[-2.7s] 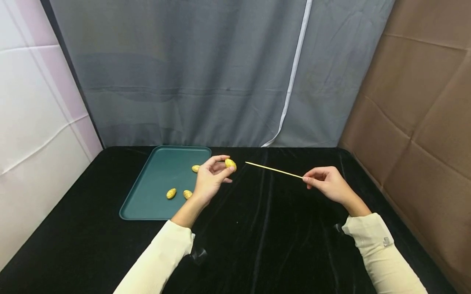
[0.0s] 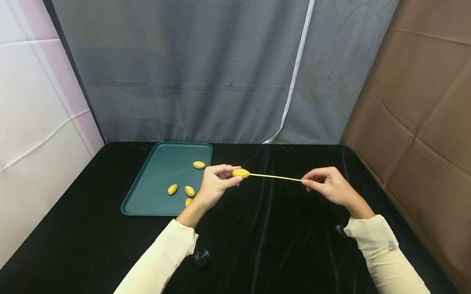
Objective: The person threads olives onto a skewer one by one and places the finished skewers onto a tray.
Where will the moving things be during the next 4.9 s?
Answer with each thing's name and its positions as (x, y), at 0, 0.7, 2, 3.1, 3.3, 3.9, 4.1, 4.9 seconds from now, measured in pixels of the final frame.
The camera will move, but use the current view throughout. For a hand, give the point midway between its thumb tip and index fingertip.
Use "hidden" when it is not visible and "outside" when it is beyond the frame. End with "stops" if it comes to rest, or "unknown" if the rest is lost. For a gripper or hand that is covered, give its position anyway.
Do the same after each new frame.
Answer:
thin wooden skewer: (274, 176) (269, 179) (267, 174) (265, 179) (263, 179) (258, 177) (256, 176) (250, 178)
right hand: (292, 182) (288, 186) (286, 182) (283, 185) (281, 185) (275, 184) (274, 184) (268, 184)

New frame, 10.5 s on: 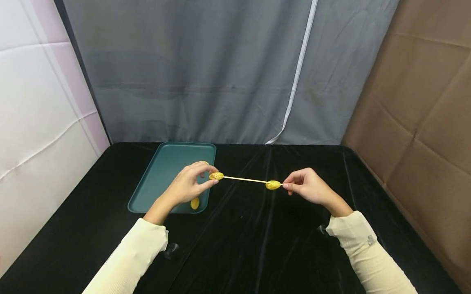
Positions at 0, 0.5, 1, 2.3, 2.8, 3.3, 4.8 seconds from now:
thin wooden skewer: (252, 180) (255, 180) (254, 179) (250, 178) (247, 177) (244, 176) (239, 174)
yellow olive: (273, 185) (276, 184) (274, 185) (270, 186) (267, 186) (264, 183) (259, 180)
yellow olive: (216, 176) (220, 175) (221, 172) (228, 173) (231, 175) (233, 174) (244, 176)
left hand: (208, 178) (212, 177) (211, 172) (219, 173) (222, 175) (224, 175) (234, 176)
right hand: (273, 187) (275, 186) (274, 187) (269, 187) (267, 187) (263, 185) (258, 182)

